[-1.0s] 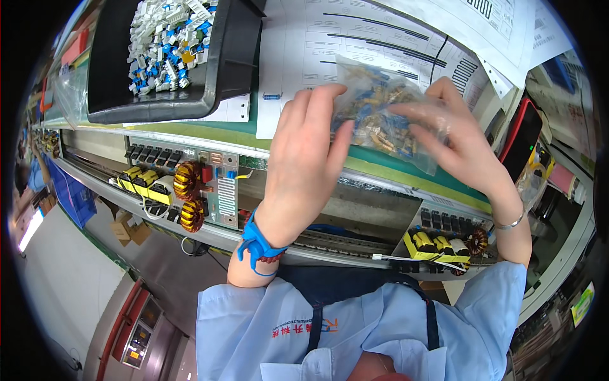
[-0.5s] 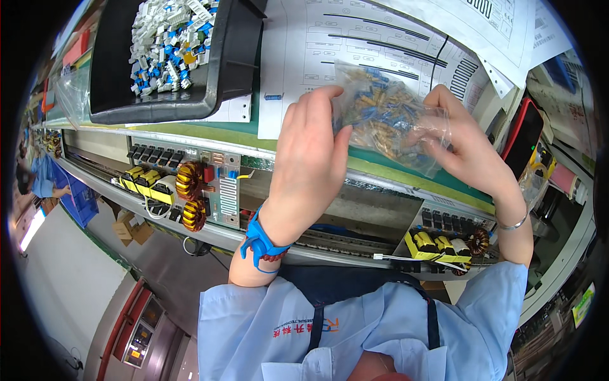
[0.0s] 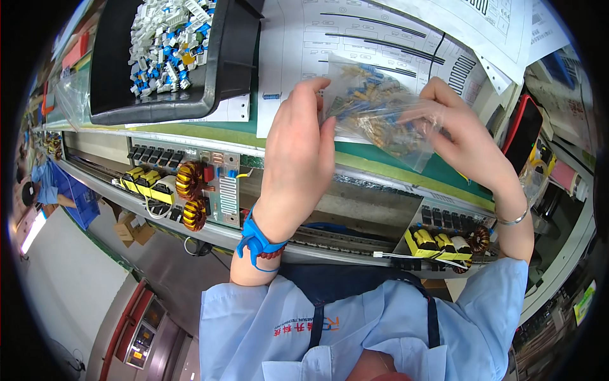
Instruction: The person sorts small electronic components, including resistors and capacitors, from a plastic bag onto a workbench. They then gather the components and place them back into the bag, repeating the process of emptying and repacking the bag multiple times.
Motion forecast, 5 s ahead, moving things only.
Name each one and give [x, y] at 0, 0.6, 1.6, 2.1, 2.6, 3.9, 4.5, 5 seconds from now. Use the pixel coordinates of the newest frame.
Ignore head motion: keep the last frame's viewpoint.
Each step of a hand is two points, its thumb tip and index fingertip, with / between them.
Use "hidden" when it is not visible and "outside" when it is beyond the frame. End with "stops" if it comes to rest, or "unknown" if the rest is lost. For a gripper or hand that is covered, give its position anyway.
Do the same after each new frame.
clear plastic bag of resistors and capacitors: [383, 110] [382, 111] [388, 108] [390, 108] [393, 109] [395, 117] [383, 102] [389, 106]
small tan electronic component: hidden hidden hidden hidden hidden [460, 144] [329, 153] [260, 238]
left hand: [328, 125]/[326, 89] [357, 150]/[367, 137] [345, 145]/[349, 140] [343, 145]/[348, 137] [348, 140]/[352, 134] [451, 155]/[459, 142] [320, 172]/[323, 152] [258, 247]/[253, 239]
right hand: [425, 128]/[403, 113] [435, 150]/[428, 135] [434, 128]/[441, 120] [441, 137]/[448, 131] [449, 153]/[454, 146] [463, 145]/[464, 138] [445, 96]/[443, 94] [487, 121]/[480, 108]

